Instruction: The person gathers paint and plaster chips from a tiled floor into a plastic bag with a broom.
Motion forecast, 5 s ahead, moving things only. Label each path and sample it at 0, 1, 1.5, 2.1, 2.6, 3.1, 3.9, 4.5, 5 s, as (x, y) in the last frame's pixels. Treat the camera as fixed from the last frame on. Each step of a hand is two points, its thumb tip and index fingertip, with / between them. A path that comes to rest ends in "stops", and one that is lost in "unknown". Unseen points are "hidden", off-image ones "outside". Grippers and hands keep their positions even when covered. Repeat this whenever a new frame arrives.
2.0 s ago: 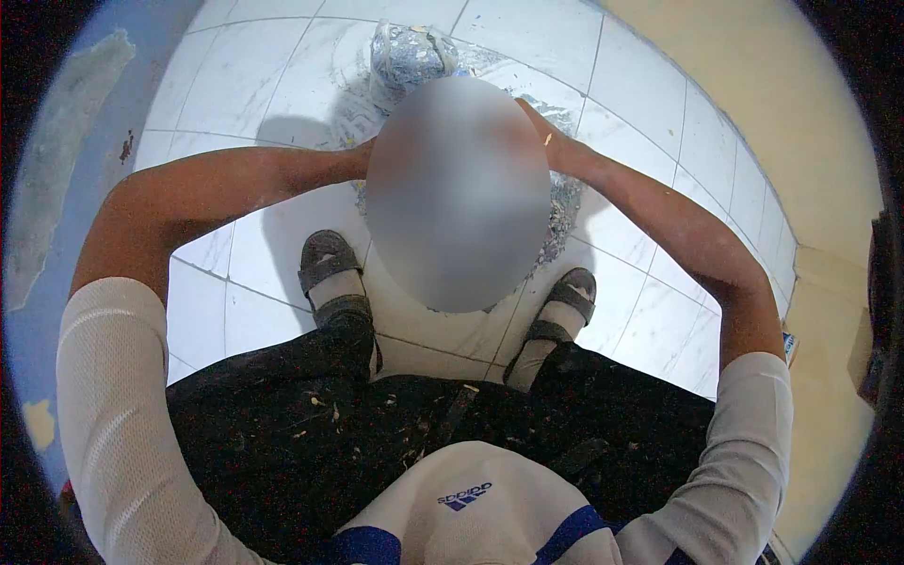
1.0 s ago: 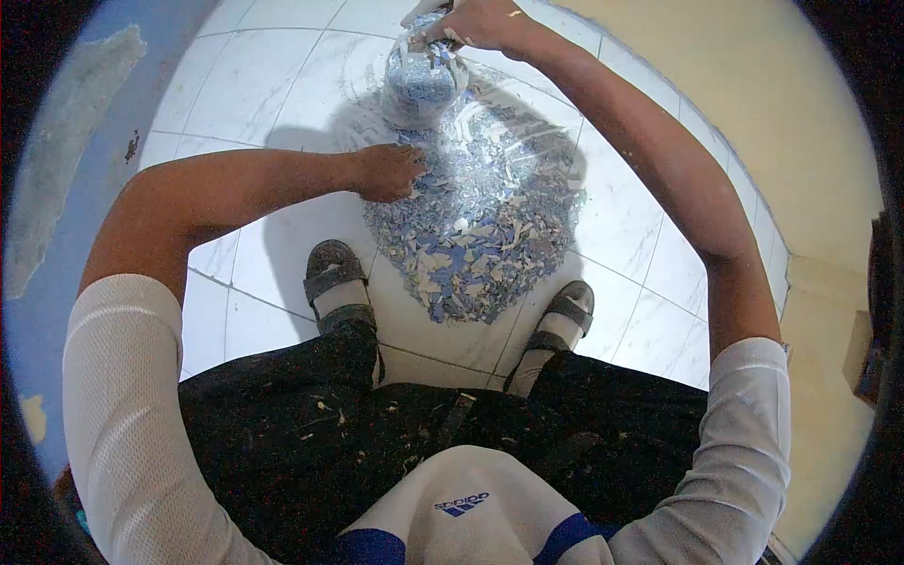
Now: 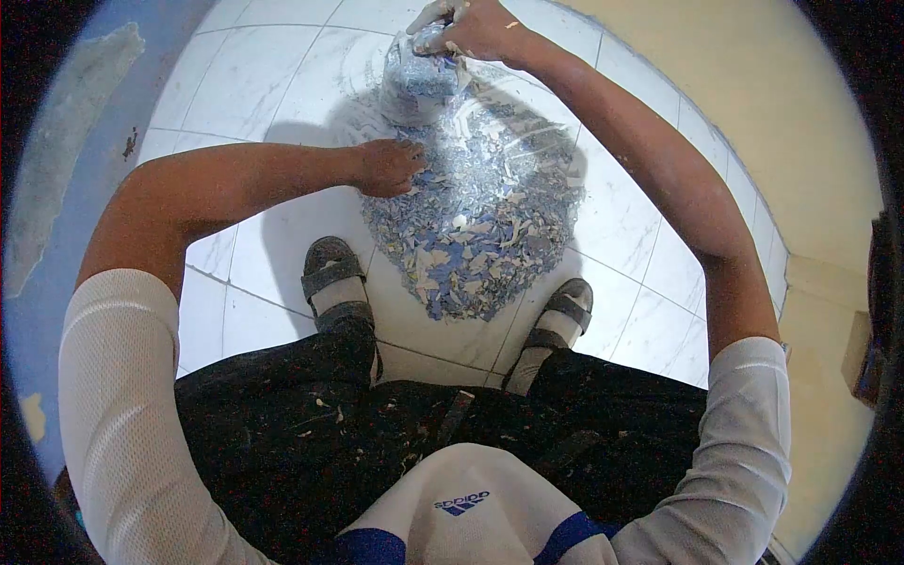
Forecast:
left hand: (406, 187)/(419, 162) (415, 174)/(425, 150) (432, 183)/(431, 170) (371, 134)/(362, 100) (392, 163)/(389, 130) (415, 168)/(406, 140) (422, 160)/(407, 134) (419, 166)/(417, 140) (429, 163)/(434, 138)
right hand: (424, 48)/(422, 32) (489, 51)/(501, 40) (480, 103)/(469, 81) (478, 141)/(458, 121) (465, 144)/(450, 116) (465, 150)/(455, 121) (457, 156)/(447, 131) (450, 173)/(435, 158) (484, 138)/(473, 118)

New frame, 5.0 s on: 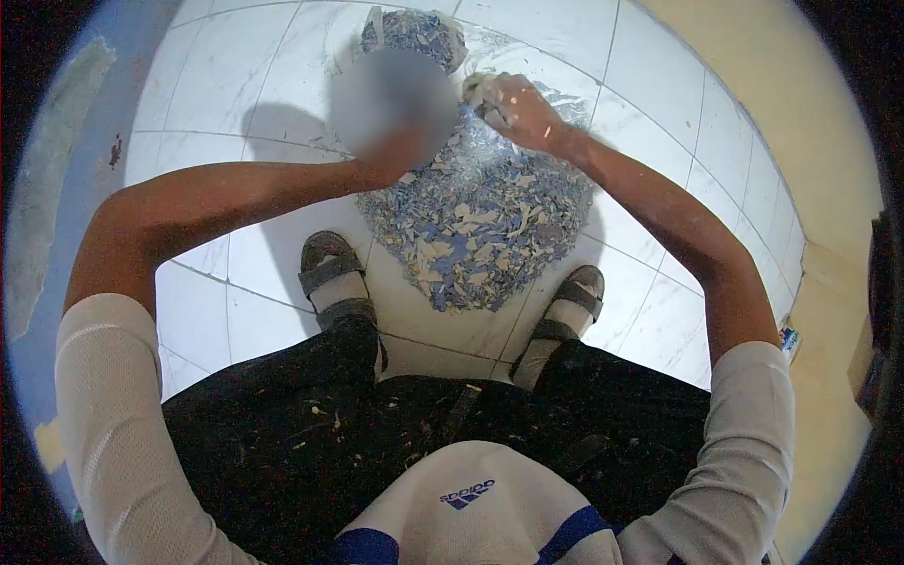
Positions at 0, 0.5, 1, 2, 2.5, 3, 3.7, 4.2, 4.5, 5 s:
handful of paint and plaster chips: hidden (453, 158) (441, 175) (438, 181) (433, 180) (435, 184) (436, 179) stops
left hand: (426, 148)/(431, 118) (435, 171)/(435, 143) (432, 211)/(440, 151) (435, 200)/(435, 163) (432, 197)/(438, 166) (429, 199)/(439, 169) (424, 193)/(444, 164) (421, 202)/(436, 162) (426, 200)/(438, 164) (429, 197)/(438, 168)
right hand: (488, 116)/(474, 94) (464, 178)/(447, 132) (460, 197)/(444, 143) (464, 189)/(454, 171) (460, 184)/(448, 169) (459, 184)/(453, 175) (469, 191)/(462, 181) (472, 189)/(468, 172) (467, 181)/(464, 178) (471, 189)/(463, 180)

